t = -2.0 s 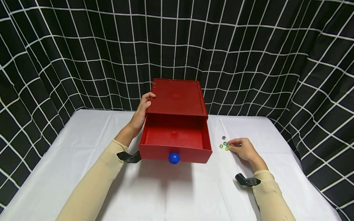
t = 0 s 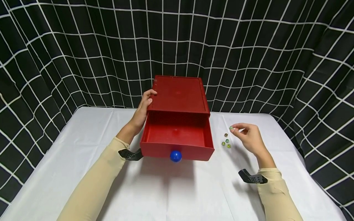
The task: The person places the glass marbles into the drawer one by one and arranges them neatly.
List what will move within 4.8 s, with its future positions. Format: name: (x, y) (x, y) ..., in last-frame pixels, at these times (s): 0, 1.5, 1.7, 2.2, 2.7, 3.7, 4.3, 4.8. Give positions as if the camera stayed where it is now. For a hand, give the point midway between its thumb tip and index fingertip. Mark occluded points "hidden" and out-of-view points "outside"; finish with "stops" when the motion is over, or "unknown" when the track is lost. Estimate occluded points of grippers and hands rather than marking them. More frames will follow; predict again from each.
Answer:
green glass marble: (231, 128) (225, 126) (224, 124) (218, 126) (216, 126) (208, 132) stops
right hand: (233, 128) (229, 125) (227, 125) (223, 126) (221, 126) (214, 131) stops

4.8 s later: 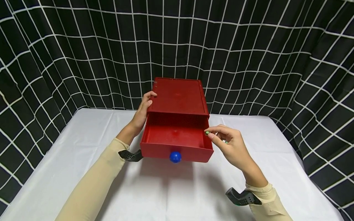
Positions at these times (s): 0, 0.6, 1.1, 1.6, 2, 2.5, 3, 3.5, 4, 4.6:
right hand: (213, 132) (213, 132) (213, 132) (216, 131) (227, 126) (229, 124) (232, 124) (231, 131) (229, 138) (230, 138)

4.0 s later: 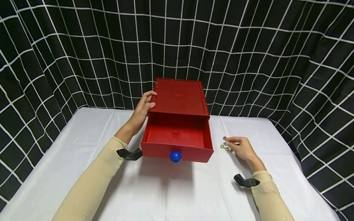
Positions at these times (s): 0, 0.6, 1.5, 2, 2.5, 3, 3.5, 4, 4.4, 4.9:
blue-green glass marble: (226, 144) (226, 143) (227, 144) (227, 144) (229, 139) (228, 133) (226, 128) (224, 127) (220, 129) (212, 133)
right hand: (229, 139) (229, 139) (230, 141) (231, 140) (231, 135) (231, 130) (229, 127) (227, 127) (224, 129) (217, 132)

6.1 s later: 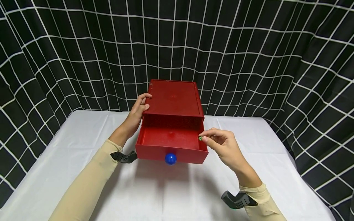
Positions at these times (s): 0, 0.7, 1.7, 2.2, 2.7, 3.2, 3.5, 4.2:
right hand: (207, 136) (207, 136) (219, 128) (222, 125) (225, 127) (226, 132) (226, 133) (224, 137)

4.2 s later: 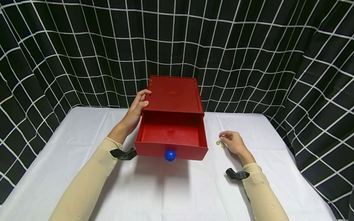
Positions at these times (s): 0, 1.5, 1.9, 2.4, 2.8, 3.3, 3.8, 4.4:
red-brown glass marble: (221, 135) (223, 132) (217, 132) (213, 129) (213, 128) (212, 127) (212, 128) (210, 129)
right hand: (224, 134) (226, 130) (220, 130) (217, 128) stops

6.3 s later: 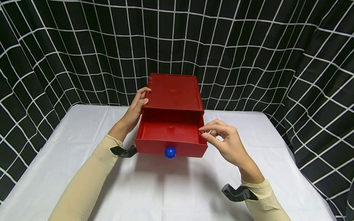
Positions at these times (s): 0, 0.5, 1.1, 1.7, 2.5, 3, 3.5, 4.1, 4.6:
right hand: (207, 131) (206, 132) (209, 131) (215, 125) (219, 123) (220, 125) (224, 129) (226, 138) (226, 141)

